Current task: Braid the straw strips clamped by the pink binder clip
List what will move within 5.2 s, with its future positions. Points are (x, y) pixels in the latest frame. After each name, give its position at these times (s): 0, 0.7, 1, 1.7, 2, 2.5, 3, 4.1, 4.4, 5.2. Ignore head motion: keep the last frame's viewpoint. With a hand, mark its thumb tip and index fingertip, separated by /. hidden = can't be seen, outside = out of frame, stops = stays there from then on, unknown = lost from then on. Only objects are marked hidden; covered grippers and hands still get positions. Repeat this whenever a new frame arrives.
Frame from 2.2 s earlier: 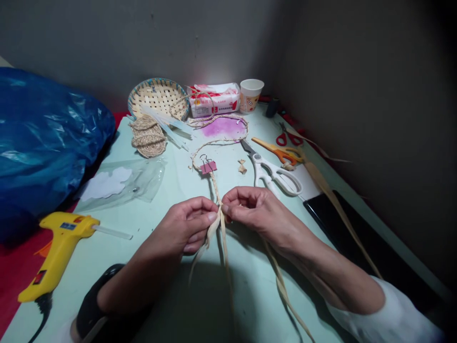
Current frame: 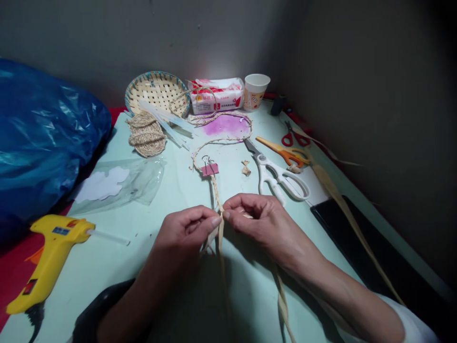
left hand: (224, 218)/(222, 228) (220, 222)/(216, 226) (218, 223)/(210, 224) (217, 215)/(211, 220) (212, 218)/(213, 221) (207, 215)/(212, 224) (222, 216)/(210, 221) (228, 257)/(239, 261) (228, 217)/(221, 215) (231, 217)/(224, 231)
right hand: (222, 214)/(224, 221) (224, 212)/(222, 220) (223, 211)/(223, 218) (224, 214)/(224, 219) (225, 214)/(226, 221) (226, 216)/(225, 222) (227, 216)/(225, 221) (227, 220)/(228, 223) (228, 218)/(228, 225) (238, 222)/(227, 229)

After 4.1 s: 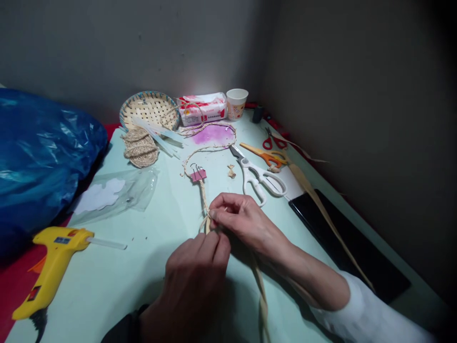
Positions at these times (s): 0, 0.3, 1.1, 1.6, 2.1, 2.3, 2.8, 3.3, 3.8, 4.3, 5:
left hand: (215, 250)/(226, 254) (212, 214)/(208, 215) (215, 215)/(210, 228) (215, 218)/(211, 227) (215, 222)/(211, 225) (210, 219)/(208, 222) (207, 222)/(204, 219) (214, 219)/(209, 223) (212, 217)/(208, 221) (205, 213)/(207, 230) (210, 215)/(201, 225)
right hand: (211, 216)/(212, 219) (212, 215)/(212, 221) (222, 219)/(214, 226) (223, 237)/(218, 247) (221, 251)/(210, 242) (223, 222)/(216, 213) (211, 223)/(203, 228) (221, 220)/(219, 231) (213, 214)/(209, 221) (209, 211)/(209, 220) (220, 214)/(207, 217)

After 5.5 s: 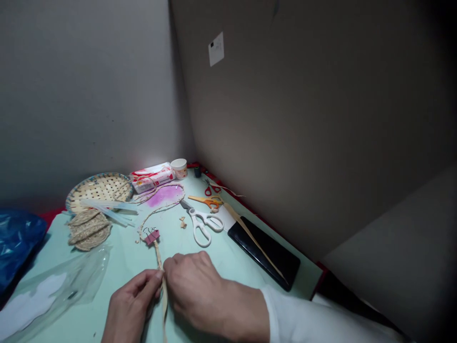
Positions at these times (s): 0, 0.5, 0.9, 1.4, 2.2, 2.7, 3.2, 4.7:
braided straw strips: (160, 265) (159, 268) (158, 271) (152, 272) (154, 269) stops
long loose straw strip: (251, 236) (241, 238) (230, 281) (207, 234) (204, 304) (201, 316) (202, 317) (200, 314)
left hand: (166, 273)/(162, 279) (162, 271)/(162, 281) (158, 270)/(157, 288) (156, 271)/(158, 289) (158, 271)/(160, 288) (162, 270)/(161, 287) (158, 270)/(159, 285) (162, 271)/(163, 285)
right hand: (175, 282)/(171, 276) (230, 203)/(228, 205) (195, 246)/(198, 250) (210, 195)/(203, 198) (166, 263)/(166, 255) (166, 267)/(164, 264) (169, 263)/(164, 261) (161, 270)/(164, 277)

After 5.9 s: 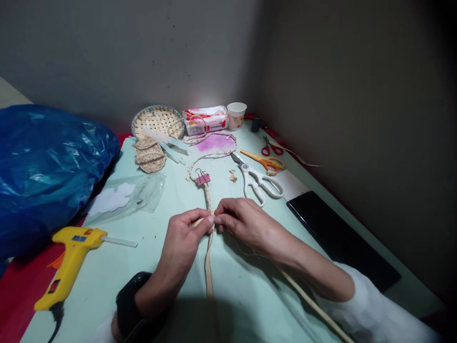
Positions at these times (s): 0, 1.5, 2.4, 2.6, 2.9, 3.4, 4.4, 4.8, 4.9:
long loose straw strip: (289, 278) (267, 264) (262, 251) (255, 252) (258, 254) (261, 260) (265, 262) (265, 277) (266, 276)
left hand: (215, 215)/(217, 226) (207, 212)/(211, 223) (219, 206)/(211, 209) (220, 207)/(211, 209) (220, 205)/(211, 210) (220, 206)/(211, 211) (215, 212)/(208, 218) (215, 211)/(210, 221) (214, 212)/(210, 221)
right hand: (217, 217)/(217, 227) (219, 217)/(221, 225) (223, 201)/(221, 205) (215, 205)/(216, 211) (217, 209)/(215, 211) (215, 220)/(216, 218) (215, 218)/(213, 226) (215, 219)/(220, 227) (216, 218)/(221, 226)

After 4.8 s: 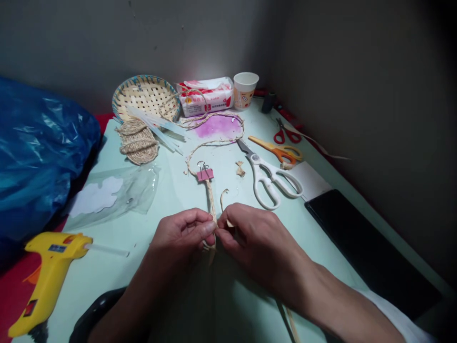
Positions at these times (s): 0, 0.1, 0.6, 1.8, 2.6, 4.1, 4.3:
long loose straw strip: (288, 313) (290, 311) (292, 287) (262, 255) (250, 254) (224, 230) (219, 234)
right hand: (221, 228)/(227, 237) (222, 226)/(228, 236) (227, 219)/(230, 235) (225, 220)/(229, 229) (225, 222)/(222, 228) (230, 232)/(221, 237) (226, 236)/(216, 238)

